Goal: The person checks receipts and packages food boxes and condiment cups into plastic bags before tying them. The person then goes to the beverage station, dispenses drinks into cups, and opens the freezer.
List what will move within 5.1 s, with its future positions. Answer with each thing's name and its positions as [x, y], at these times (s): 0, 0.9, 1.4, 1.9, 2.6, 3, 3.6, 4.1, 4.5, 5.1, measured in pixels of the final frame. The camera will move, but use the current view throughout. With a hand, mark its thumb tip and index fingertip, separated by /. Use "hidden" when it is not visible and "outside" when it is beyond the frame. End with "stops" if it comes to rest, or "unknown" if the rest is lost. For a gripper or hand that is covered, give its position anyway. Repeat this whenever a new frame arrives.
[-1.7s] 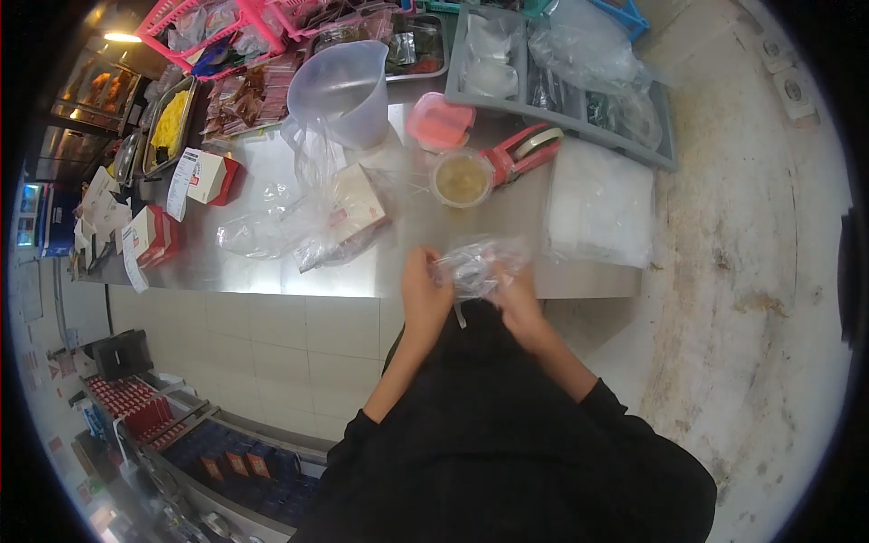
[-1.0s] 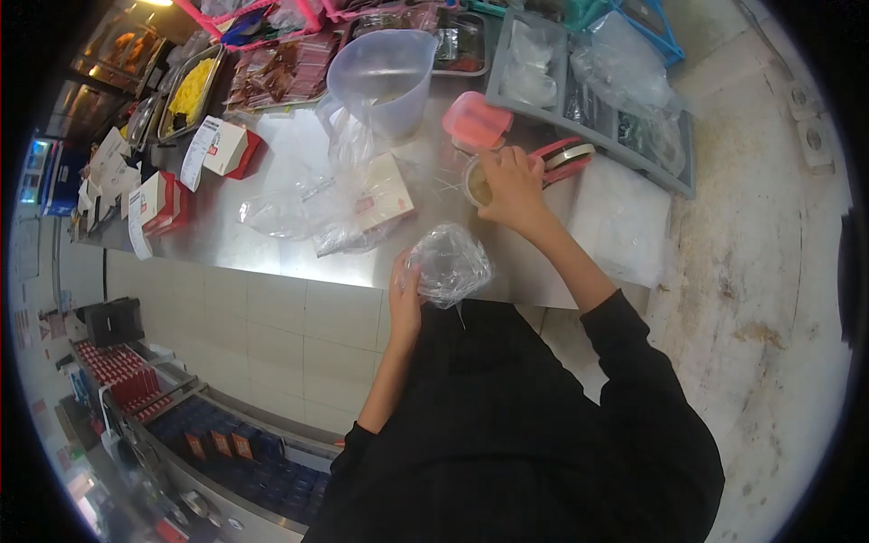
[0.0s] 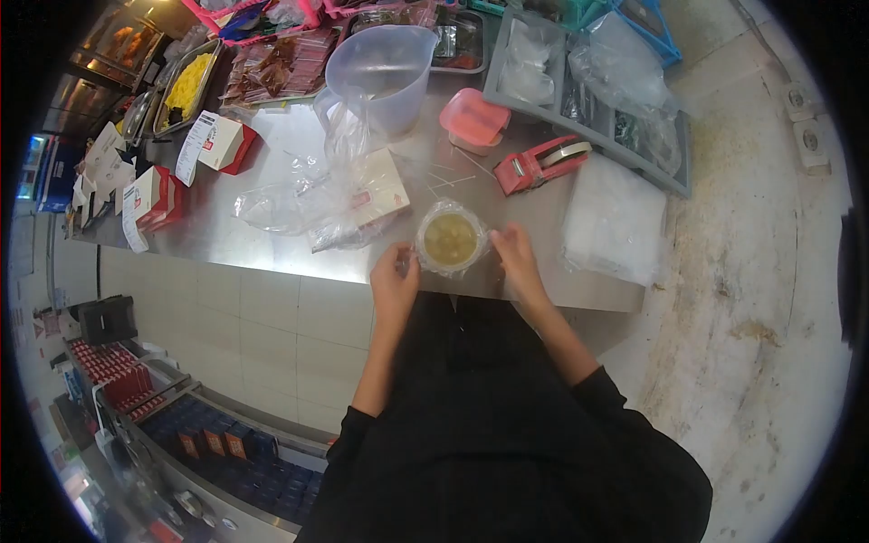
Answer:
round clear lidded soup cup: [451, 239] [451, 239] [451, 239] [451, 239] [451, 239] [451, 239] [439, 268] [477, 253] [496, 249] [496, 249]
small clear plastic bag: [451, 240] [457, 250] [440, 257] [460, 259] [456, 256] [458, 254] [430, 269] [480, 244] [490, 240] [494, 239]
left hand: [411, 257]/[406, 244] [414, 263]/[410, 264] [494, 265]/[476, 234] [437, 211]/[455, 224] [468, 270]/[479, 249] [459, 261]/[472, 232] [367, 285]/[387, 287] [430, 240]/[453, 242] [447, 242]/[449, 253] [462, 226]/[462, 238]
right hand: [485, 238]/[500, 217] [502, 227]/[509, 200] [478, 276]/[459, 259] [469, 258]/[470, 251] [457, 242]/[458, 222] [472, 252]/[466, 239] [546, 192]/[543, 195] [503, 239]/[494, 216] [532, 222]/[523, 224] [532, 228]/[534, 224]

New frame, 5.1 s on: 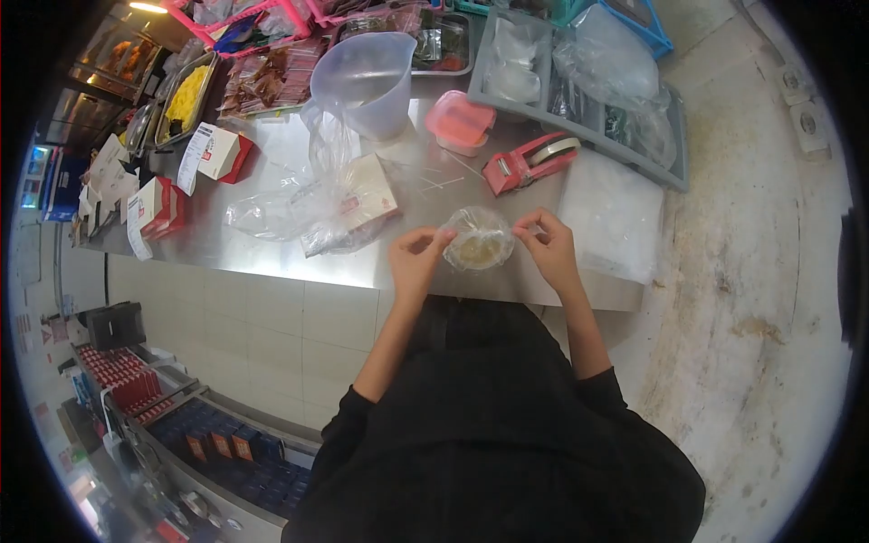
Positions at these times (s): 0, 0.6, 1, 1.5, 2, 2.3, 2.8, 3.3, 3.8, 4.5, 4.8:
round clear lidded soup cup: [477, 243] [477, 243] [457, 246] [443, 226] [439, 232] [401, 239] [279, 223] [289, 213] [322, 237] [307, 254] [323, 265]
small clear plastic bag: [477, 239] [482, 249] [456, 243] [445, 226] [440, 230] [408, 237] [284, 219] [297, 210] [329, 240] [312, 257] [329, 264]
large clear plastic carrier bag: [322, 201] [322, 201] [322, 201] [322, 201] [341, 187] [325, 189] [299, 218] [292, 224] [318, 234] [309, 223] [321, 233]
white and red food box with receipt: [352, 205] [352, 205] [352, 205] [337, 203] [313, 209] [321, 217] stops
left hand: [443, 228]/[445, 240] [479, 228]/[471, 233] [312, 232]/[269, 239] [247, 204]/[253, 183] [327, 164]/[325, 148] [301, 144]/[274, 133] [273, 224]/[279, 204] [245, 224]/[261, 206] [278, 255]/[275, 251] [266, 210]/[274, 207] [294, 238]/[292, 224]
right hand: [515, 227]/[518, 223] [480, 242]/[498, 176] [473, 230]/[465, 207] [465, 213]/[464, 179] [458, 211]/[462, 175] [435, 243]/[411, 201] [285, 207]/[239, 146] [291, 215]/[300, 115] [372, 194]/[365, 182] [335, 272]/[317, 246] [336, 264]/[323, 251]

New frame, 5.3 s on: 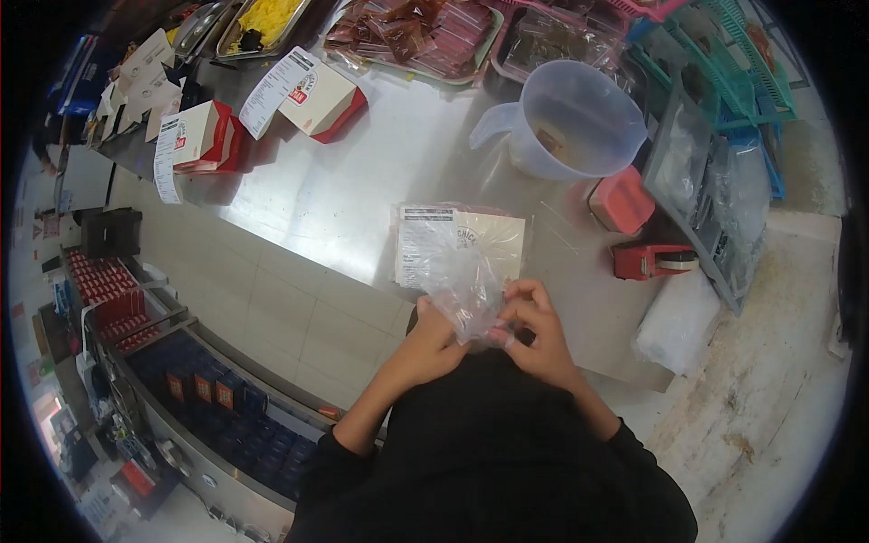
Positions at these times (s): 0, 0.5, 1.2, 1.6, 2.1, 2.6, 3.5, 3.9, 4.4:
round clear lidded soup cup: [477, 326] [486, 329] [529, 281] [544, 344] stops
small clear plastic bag: [498, 329] [490, 336] [530, 286] [531, 316] [531, 316] hidden hidden hidden hidden
large clear plastic carrier bag: [455, 271] [443, 287] [491, 295] [520, 286] [499, 349] [488, 372] [540, 337] [521, 341] [531, 355]
left hand: [476, 342]/[485, 317] [463, 344]/[466, 339] [521, 331]/[507, 292] [483, 317]/[474, 322] [518, 375]/[502, 376] [543, 391]/[538, 378] [544, 347]/[551, 339] [541, 359]/[543, 344] [539, 363]/[534, 364]
right hand: [495, 329]/[502, 317] [513, 379]/[519, 369] [514, 339]/[515, 305] [571, 255]/[570, 242] [555, 214]/[553, 209] [551, 390]/[523, 379] [575, 357]/[572, 345] [559, 361]/[563, 352] [565, 390]/[570, 385]

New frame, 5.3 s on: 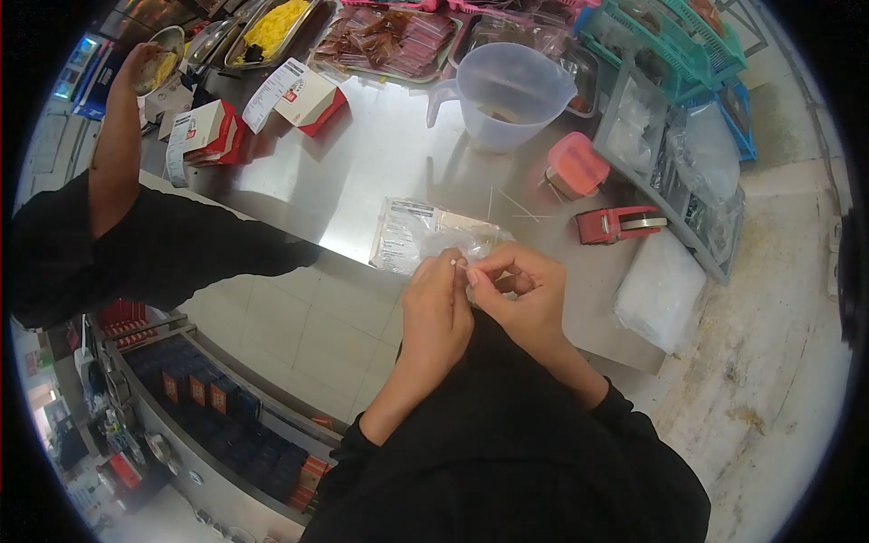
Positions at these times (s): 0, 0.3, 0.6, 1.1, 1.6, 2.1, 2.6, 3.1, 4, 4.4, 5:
round clear lidded soup cup: hidden hidden hidden hidden [493, 280] [441, 288] [279, 521] outside hidden hidden hidden
small clear plastic bag: hidden hidden hidden hidden [494, 280] [445, 277] [281, 515] outside hidden hidden hidden
large clear plastic carrier bag: [440, 243] [438, 242] [417, 245] [410, 231] [445, 252] [409, 320] outside outside hidden hidden hidden
white and red food box with receipt: [432, 238] [432, 238] [432, 238] [432, 238] [421, 235] [373, 341] outside outside hidden hidden hidden
thin white cable tie: [464, 267] [461, 262] [483, 256] [476, 260] [470, 263] [465, 266] hidden hidden hidden hidden hidden
left hand: [454, 264]/[458, 268] [462, 274]/[464, 265] [474, 278]/[480, 269] [475, 258]/[471, 252] [416, 278]/[396, 239] [400, 369]/[389, 362] outside outside [124, 424]/[118, 434] [80, 320]/[74, 322] [69, 208]/[68, 197]
right hand: [473, 275]/[472, 269] [472, 269]/[471, 259] [491, 265]/[487, 250] [496, 207]/[494, 213] [490, 304]/[503, 263] [432, 322]/[428, 284] [295, 528]/[274, 521] outside [145, 337]/[145, 334] [103, 258]/[103, 255] [82, 185]/[83, 183]

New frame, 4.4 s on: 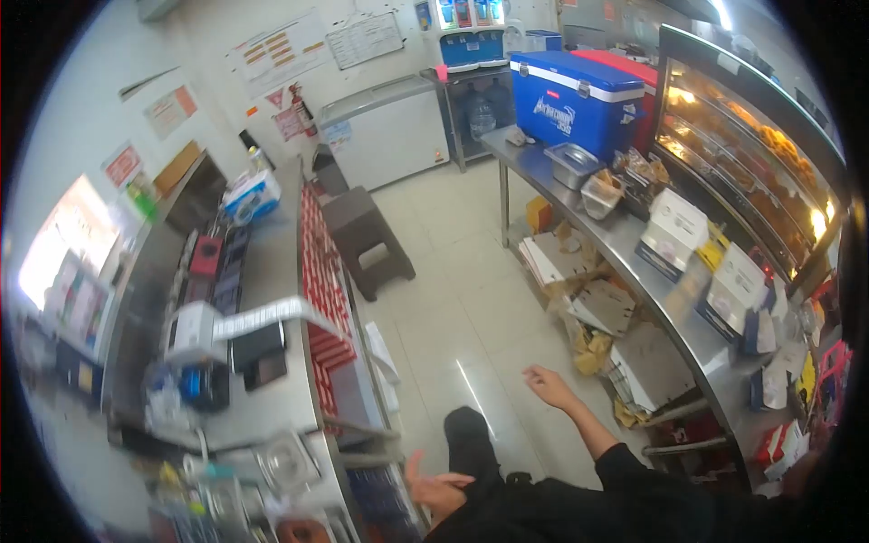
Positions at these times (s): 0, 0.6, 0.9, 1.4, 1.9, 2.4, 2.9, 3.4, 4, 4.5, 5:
clear plastic drinking cup: hidden hidden hidden hidden hidden [540, 39] [543, 43] [544, 39] [560, 50] [551, 58] [527, 66]
left hand: [425, 477]/[409, 475] [422, 156]/[437, 142] [414, 120]/[418, 113] [479, 71]/[487, 67] [512, 56]/[514, 57] [544, 44]/[546, 43] [549, 52]/[539, 50] [550, 53]/[539, 51] [564, 50]/[553, 49] [557, 56]/[545, 57] [532, 65]/[522, 67]
right hand: [528, 384]/[526, 376] [473, 165]/[471, 164] [454, 109]/[453, 108] [504, 103]/[505, 104] [537, 56]/[537, 55] [546, 42]/[545, 38] [543, 44]/[541, 42] [543, 40]/[541, 39] [565, 50]/[561, 53] [559, 61]/[547, 60] [530, 66]/[524, 67]

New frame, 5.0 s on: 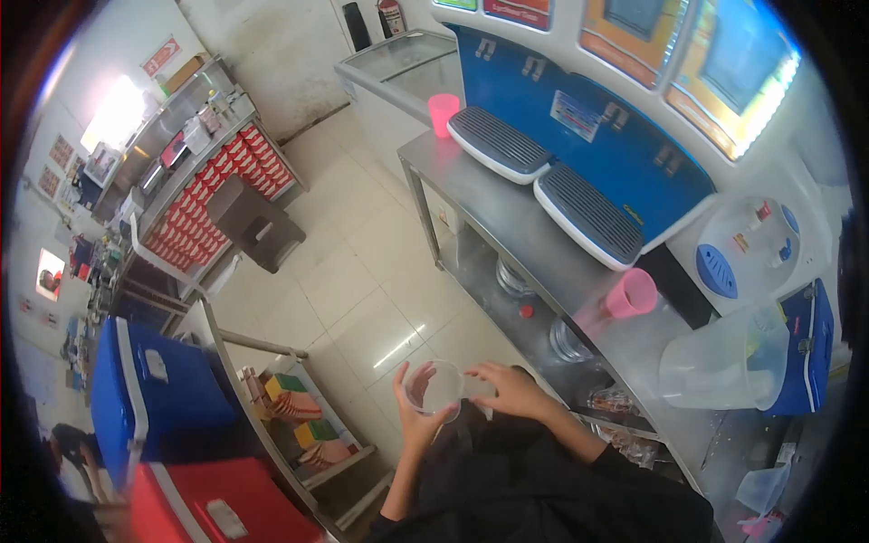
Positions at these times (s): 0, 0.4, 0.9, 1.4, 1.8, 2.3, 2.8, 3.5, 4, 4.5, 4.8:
clear plastic drinking cup: [436, 388] [366, 252] [368, 148] [399, 131] [432, 147] [441, 154] [442, 154] [444, 153] hidden hidden hidden
pink plastic cup: [444, 115] [444, 115] [423, 127] [449, 150] [581, 198] [595, 185] [604, 138] [577, 166] [458, 4] outside outside
left hand: [463, 407]/[413, 363] [384, 261]/[355, 239] [358, 164]/[377, 137] [367, 126]/[427, 137] [407, 135]/[466, 159] [417, 148]/[471, 159] unknown
right hand: [476, 399]/[469, 370] [432, 153]/[440, 129] [422, 135]/[427, 131] [423, 147]/[462, 141] [557, 197]/[590, 192] [587, 188]/[601, 173] [578, 125]/[617, 140] [553, 156]/[596, 161] outside outside outside

